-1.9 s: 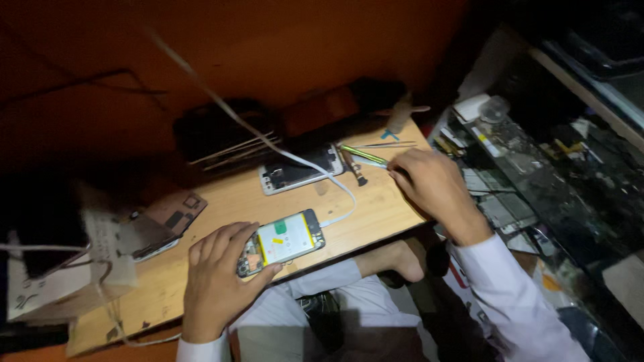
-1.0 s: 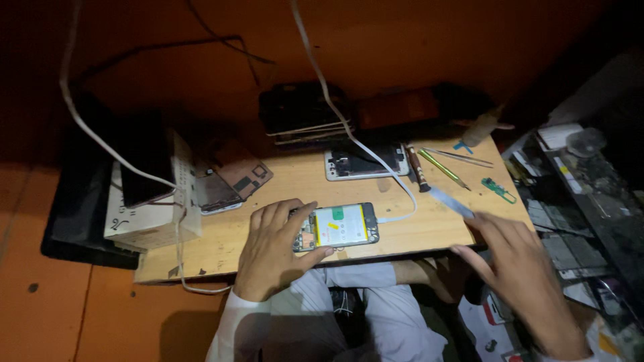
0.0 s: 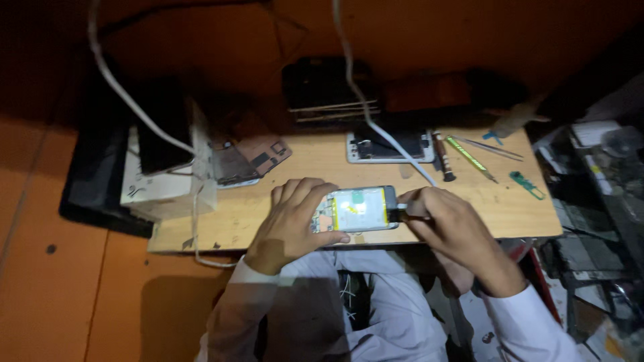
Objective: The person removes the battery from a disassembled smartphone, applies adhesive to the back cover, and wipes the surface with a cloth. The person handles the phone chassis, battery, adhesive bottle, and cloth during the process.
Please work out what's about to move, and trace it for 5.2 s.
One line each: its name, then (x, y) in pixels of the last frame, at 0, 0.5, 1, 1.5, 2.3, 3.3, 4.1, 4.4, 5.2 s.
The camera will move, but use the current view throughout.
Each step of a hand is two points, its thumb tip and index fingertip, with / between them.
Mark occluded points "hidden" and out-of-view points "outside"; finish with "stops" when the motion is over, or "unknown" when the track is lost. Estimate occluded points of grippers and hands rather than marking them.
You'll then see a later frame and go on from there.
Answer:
flat metal pry tool: (415, 209) (415, 200) (413, 183) (411, 164) (378, 188) (406, 186) (385, 192) (384, 193) (390, 173)
white charging cable: (377, 129) (375, 131) (328, 112) (328, 133) stops
right hand: (408, 220)/(425, 211) (414, 213)/(428, 208) (387, 86)/(398, 61) (411, 149)/(388, 166) (376, 197)/(373, 185) (422, 184)/(414, 179) (388, 198)/(385, 191) (390, 199)/(386, 191) (378, 189)/(380, 185)

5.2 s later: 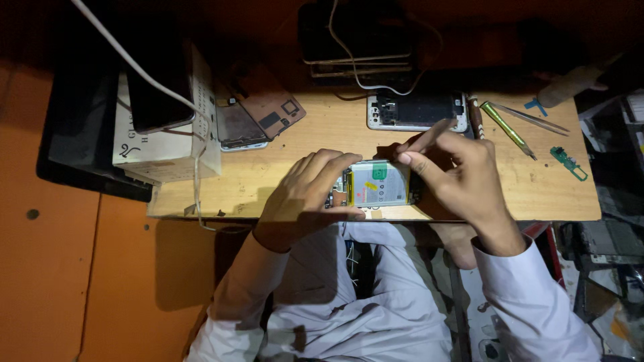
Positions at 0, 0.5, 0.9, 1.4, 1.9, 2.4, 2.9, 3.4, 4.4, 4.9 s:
opened smartphone chassis: (373, 184) (371, 185) (370, 184) (359, 189) (365, 185) (369, 183) (367, 184) (370, 183) stops
flat metal pry tool: (425, 140) (404, 137) (401, 132) (370, 172) (367, 130) (361, 117) (372, 120) (513, 113) (429, 187) (429, 186)
left hand: (359, 219)/(352, 160) (364, 216)/(350, 160) (358, 216)/(349, 160) (363, 217)/(346, 159) (365, 221)/(341, 147) (363, 216)/(336, 157) (363, 216)/(343, 167) (362, 219)/(342, 162) (356, 158)/(352, 160) (359, 157)/(353, 158)
right hand: (408, 157)/(411, 152) (392, 158)/(403, 149) (389, 154)/(398, 146) (359, 187)/(360, 177) (354, 157)/(361, 151) (349, 148)/(349, 134) (357, 149)/(363, 138) (468, 132)/(465, 128) (406, 176)/(410, 165) (405, 175)/(409, 166)

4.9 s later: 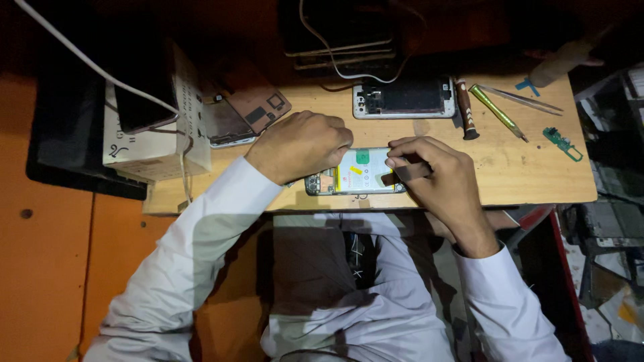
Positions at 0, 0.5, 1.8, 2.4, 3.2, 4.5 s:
flat metal pry tool: (415, 172) (414, 170) (413, 170) (413, 171) (390, 190) (482, 107)
left hand: (343, 146)/(338, 148) (334, 158)/(337, 157) (339, 168)/(342, 160) (334, 166)/(328, 162) (343, 156)/(342, 153) (359, 184)/(348, 151)
right hand: (390, 162)/(394, 152) (394, 160)/(398, 150) (396, 159)/(399, 150) (395, 160)/(399, 150) (380, 177)/(381, 158) (473, 120)/(451, 125)

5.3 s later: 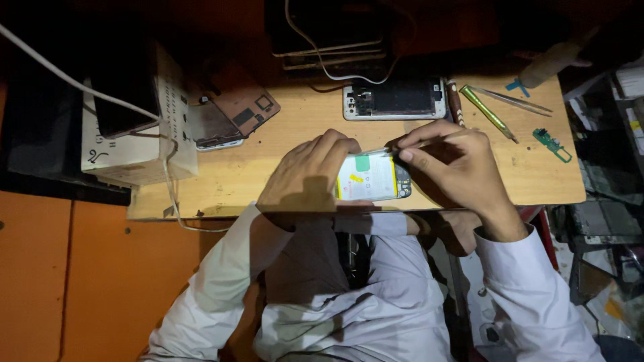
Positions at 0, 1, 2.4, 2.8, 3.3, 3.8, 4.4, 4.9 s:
opened smartphone chassis: (362, 177) (366, 181) (370, 181) (366, 181) (369, 183) (375, 188) stops
white phone battery with yellow edges: (367, 176) (367, 176) (380, 184) (377, 185) (378, 198) (380, 226) (380, 228) (388, 214)
flat metal pry tool: (428, 143) (438, 124) (406, 118) hidden hidden hidden hidden hidden
left hand: (370, 204)/(351, 153) (376, 208)/(356, 151) (371, 208)/(358, 164) (369, 212)/(365, 166) (362, 219)/(361, 139) (359, 220)/(362, 157) (363, 213)/(362, 151) (366, 223)/(360, 144)
right hand: (404, 155)/(406, 143) (407, 144)/(413, 137) (395, 152)/(389, 147) (392, 198)/(394, 172) (393, 204)/(400, 188) (401, 247)/(409, 237) (398, 233)/(396, 224) (442, 210)/(440, 207)

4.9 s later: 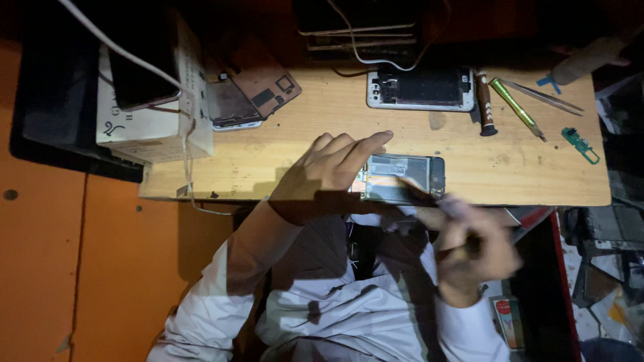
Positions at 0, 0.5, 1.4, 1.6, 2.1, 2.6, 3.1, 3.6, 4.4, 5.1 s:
opened smartphone chassis: (395, 179) (389, 177) (374, 180) (399, 181) (402, 179) (403, 181) (395, 178) (377, 171) (371, 168) (376, 172)
white phone battery with yellow edges: (404, 207) (415, 101) (316, 139) (316, 139) (293, 146) (285, 144) stops
flat metal pry tool: hidden hidden (362, 113) (435, 110) (516, 90) (558, 97) stops
small dark razor blade: (475, 116) (475, 116) (475, 116) (475, 116) (475, 116) (483, 114) (507, 179) (393, 169) (373, 154) (387, 160)
left hand: (385, 215)/(383, 133) (384, 206)/(369, 159) (367, 201)/(360, 160) (380, 201)/(366, 147) (332, 160)/(307, 137) (391, 212)/(397, 155) (385, 209)/(368, 139) (376, 197)/(361, 172) stops
right hand: (464, 206)/(461, 203) (429, 114)/(448, 91) (362, 133)/(369, 101) (443, 128)/(435, 105) (573, 113)/(590, 89) (515, 131)/(518, 116) (513, 190)/(534, 185) (408, 178)/(407, 162) (378, 156)/(380, 147) (403, 172)/(392, 156)

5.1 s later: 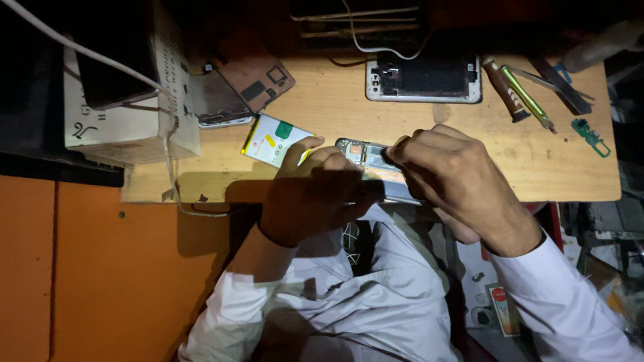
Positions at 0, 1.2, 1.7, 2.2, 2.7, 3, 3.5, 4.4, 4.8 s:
opened smartphone chassis: (377, 172) (374, 171) (371, 172) (376, 172) (388, 174) (388, 174) (401, 178) stops
small dark razor blade: (386, 155) (373, 161) (369, 163) (387, 168) (416, 173) (416, 173) (493, 145) (512, 154) (512, 154)
left hand: (377, 195)/(360, 174) (376, 198)/(355, 181) (378, 201)/(357, 180) (381, 200)/(358, 181) (375, 200)/(359, 179) (373, 203)/(358, 179) (376, 176)/(380, 160) (383, 166)/(378, 163) (398, 162)/(387, 160)
right hand: (408, 173)/(396, 156) (388, 175)/(388, 160) (383, 178)/(383, 167) (405, 183)/(396, 168) (432, 187)/(426, 172) (435, 190)/(429, 173) (503, 152)/(500, 140) (441, 204)/(436, 187) (444, 205)/(431, 186)

